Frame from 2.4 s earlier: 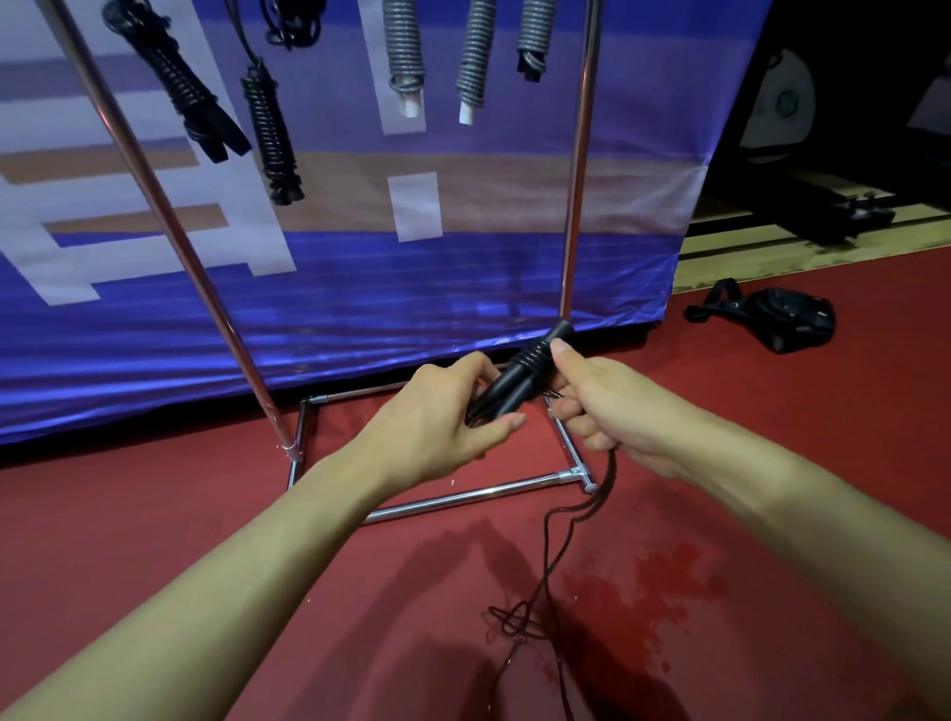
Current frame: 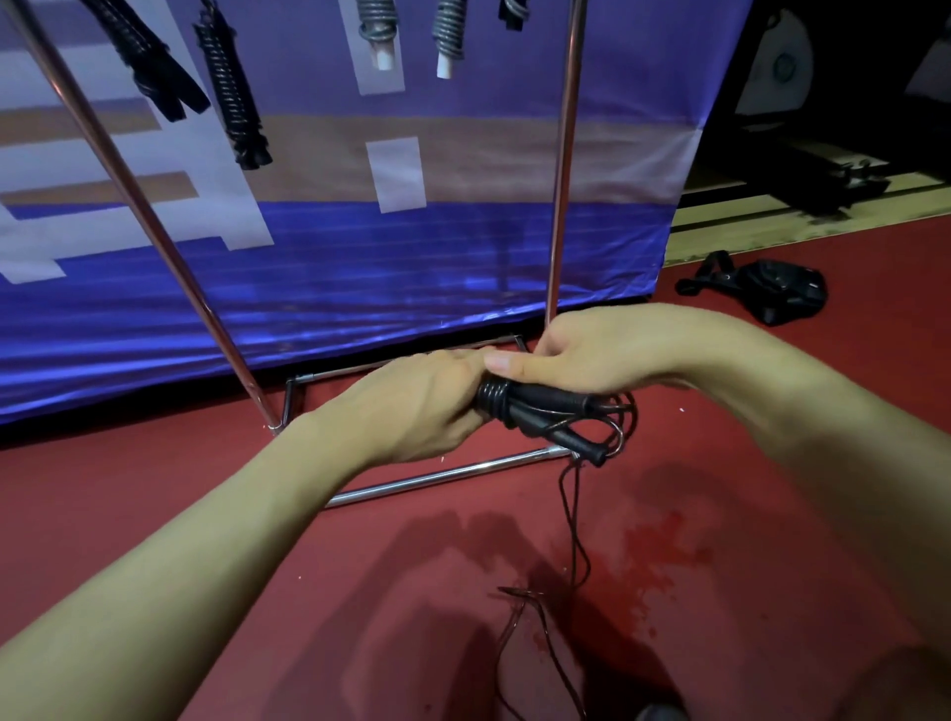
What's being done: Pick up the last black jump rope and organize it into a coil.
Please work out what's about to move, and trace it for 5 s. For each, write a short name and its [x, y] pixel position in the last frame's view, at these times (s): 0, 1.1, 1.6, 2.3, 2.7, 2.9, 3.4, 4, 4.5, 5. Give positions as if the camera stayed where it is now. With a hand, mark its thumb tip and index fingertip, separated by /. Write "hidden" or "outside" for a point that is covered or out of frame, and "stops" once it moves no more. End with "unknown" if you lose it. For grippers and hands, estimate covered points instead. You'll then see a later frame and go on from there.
black jump rope: [513, 403] [515, 428] [494, 362] [473, 325] [488, 325] [490, 327] [503, 330] [489, 304] [509, 352] [518, 384]
left hand: [492, 403]/[497, 381] [545, 463]/[514, 448] [517, 389]/[497, 356] [499, 350]/[481, 352] [509, 335]/[501, 365] [502, 305]/[497, 371] [522, 315]/[524, 384] [489, 300]/[483, 351] [510, 355]/[503, 409] [517, 403]/[489, 424]
right hand: [475, 370]/[546, 416] [526, 446]/[508, 389] [498, 365]/[532, 321] [495, 328]/[497, 362] [502, 348]/[498, 340] [504, 344]/[497, 321] [536, 243]/[534, 350] [502, 316]/[495, 324] [528, 390]/[512, 385] [534, 346]/[511, 347]

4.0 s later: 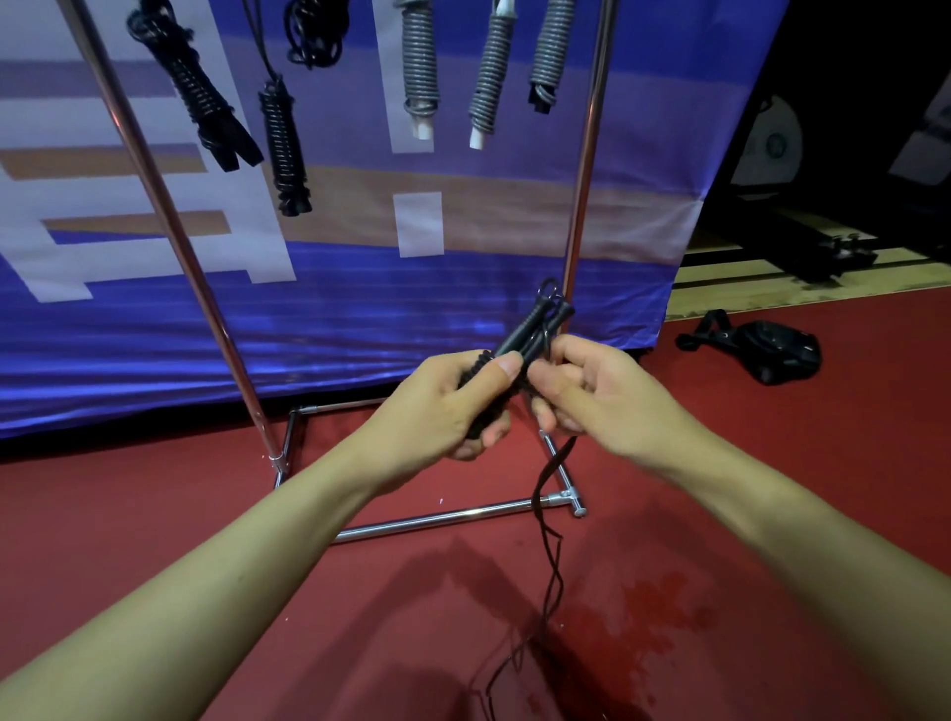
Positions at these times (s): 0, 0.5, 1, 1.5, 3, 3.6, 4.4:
black jump rope: [514, 358] [531, 405] [534, 435] [526, 467] [490, 401] [500, 408] [519, 488]
left hand: [515, 355]/[505, 402] [535, 409]/[525, 460] [537, 454]/[509, 474] [531, 487]/[514, 490] [494, 381]/[498, 415] [506, 394]/[508, 465] [525, 486]/[510, 499]
right hand: [527, 371]/[519, 377] [545, 441]/[531, 435] [550, 398]/[526, 397] [521, 401]/[534, 369] [507, 453]/[509, 485] [536, 443]/[530, 457] [520, 402]/[505, 401]

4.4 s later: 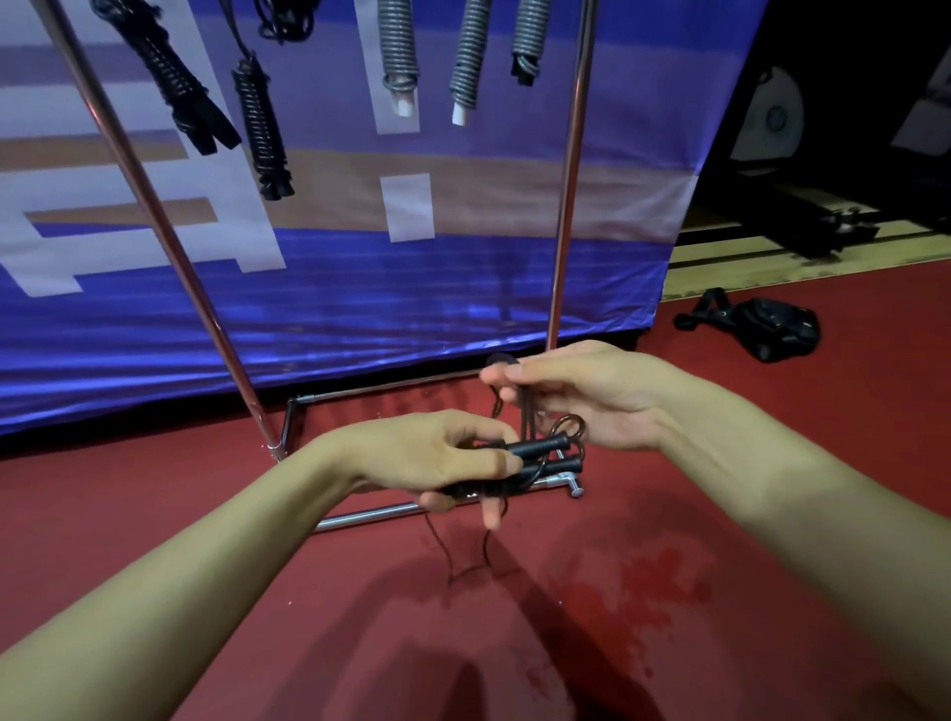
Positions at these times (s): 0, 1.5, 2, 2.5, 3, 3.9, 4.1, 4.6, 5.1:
black jump rope: [505, 465] [464, 366] [500, 420] [504, 475] [497, 469] [448, 375] [448, 376] [453, 386] [457, 382]
left hand: [511, 463]/[497, 477] [463, 324]/[461, 365] [518, 426]/[500, 435] [531, 494]/[509, 502] [527, 477]/[499, 496] [450, 317]/[482, 361] [449, 308]/[480, 363] [454, 344]/[478, 383] [464, 335]/[479, 391]
right hand: [505, 380]/[489, 380] [536, 385]/[558, 372] [541, 393]/[541, 396] [535, 382]/[521, 386] [522, 323]/[501, 338] [537, 352]/[517, 355] [546, 363]/[536, 362] [564, 349]/[573, 341] [567, 360]/[551, 365]

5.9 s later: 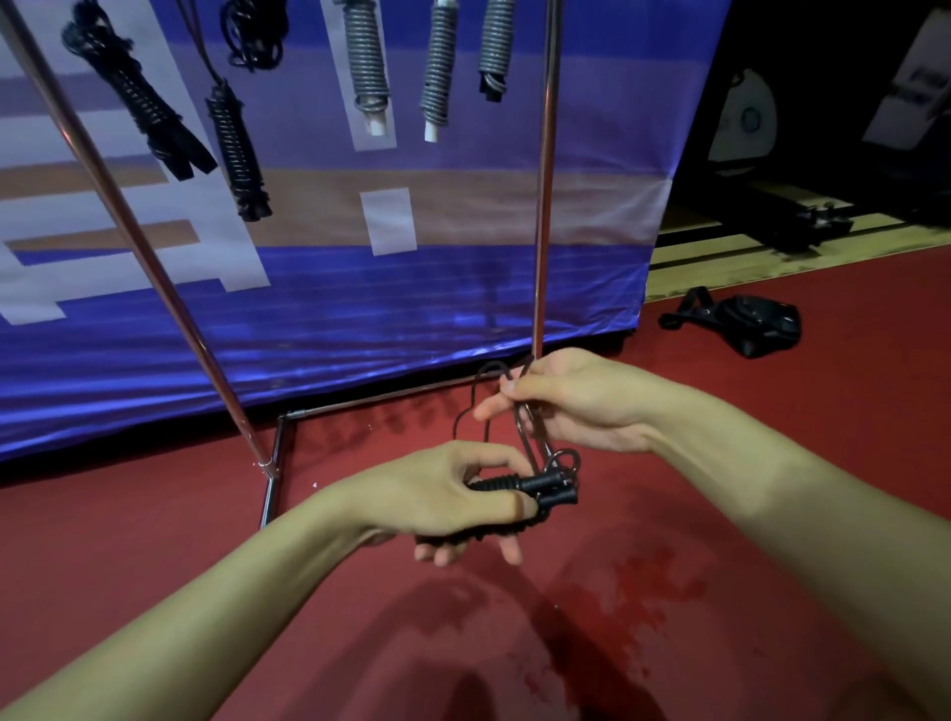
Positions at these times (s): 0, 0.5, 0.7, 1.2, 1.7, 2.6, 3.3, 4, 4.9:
black jump rope: [501, 501] [488, 510] [472, 482] [434, 435] [391, 388] [436, 385] [425, 406] [446, 438] [457, 489]
left hand: [534, 502]/[533, 501] [522, 506]/[500, 504] [504, 471]/[488, 482] [463, 402]/[453, 422] [406, 358]/[396, 379] [461, 385]/[451, 373] [441, 365]/[438, 395] [474, 383]/[477, 460] [488, 487]/[440, 514]
right hand: [497, 389]/[495, 400] [494, 354]/[468, 361] [517, 329]/[507, 327] [539, 316]/[567, 333] [576, 318]/[538, 332] [450, 400]/[440, 438] [484, 398]/[472, 434] [490, 428]/[485, 444] [515, 459]/[495, 466]

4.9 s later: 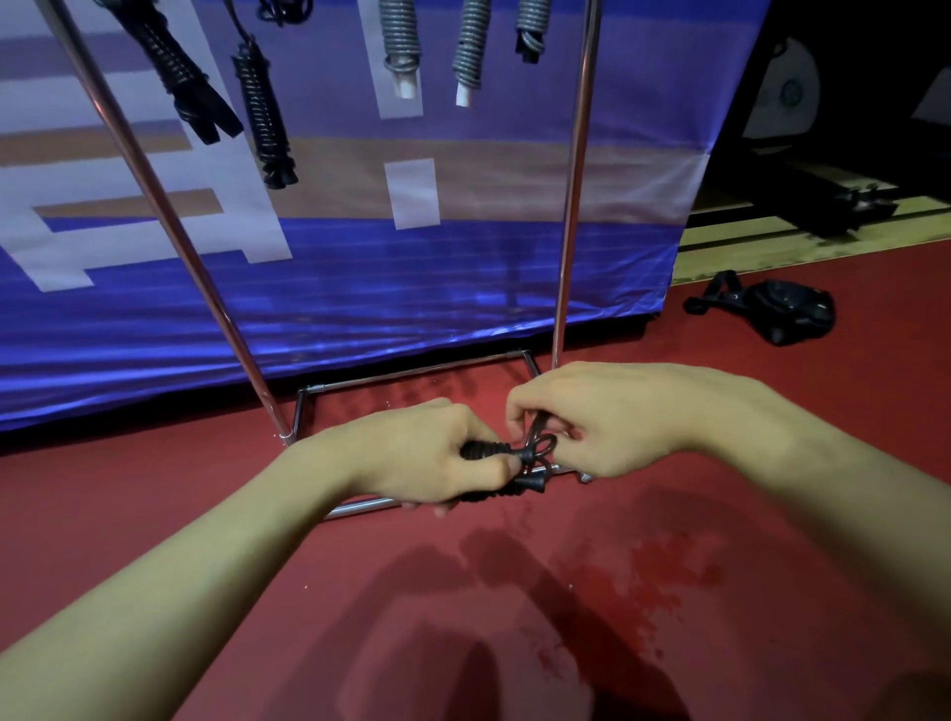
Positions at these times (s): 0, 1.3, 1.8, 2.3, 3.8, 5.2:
black jump rope: [487, 465] [436, 421] [438, 395] [458, 418] [475, 431] [470, 384]
left hand: [520, 465]/[470, 490] [482, 379]/[487, 397] [476, 331]/[478, 383] [515, 399]/[495, 432] [520, 433]/[506, 445] [517, 356]/[495, 398]

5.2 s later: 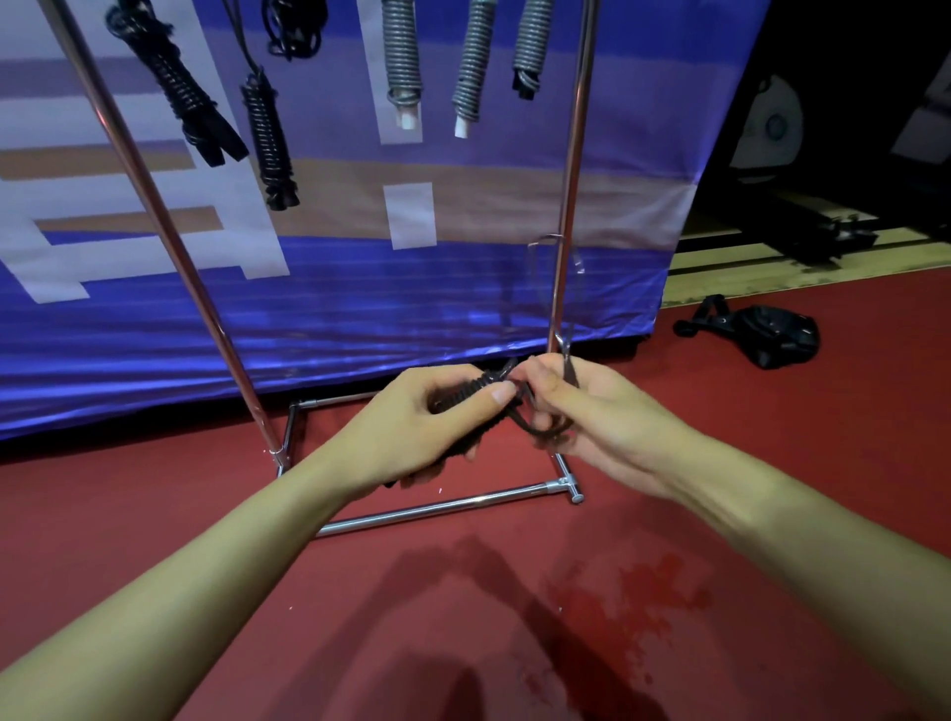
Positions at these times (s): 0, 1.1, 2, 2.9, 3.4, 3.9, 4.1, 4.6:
black jump rope: [464, 407] [484, 397] [488, 393] [480, 408] [479, 417] [456, 390] [457, 388] [466, 404]
left hand: [510, 381]/[488, 422] [450, 343]/[426, 411] [457, 377]/[479, 346] [445, 373]/[452, 368] [524, 451]/[504, 383] [502, 398]/[495, 368] [503, 389]/[500, 367] [522, 382]/[485, 425]
right hand: [529, 367]/[510, 381] [520, 357]/[532, 385] [528, 355]/[538, 388] [512, 366]/[523, 395] [502, 373]/[504, 397] [565, 333]/[544, 352] [552, 353]/[537, 372] [564, 368]/[557, 387]

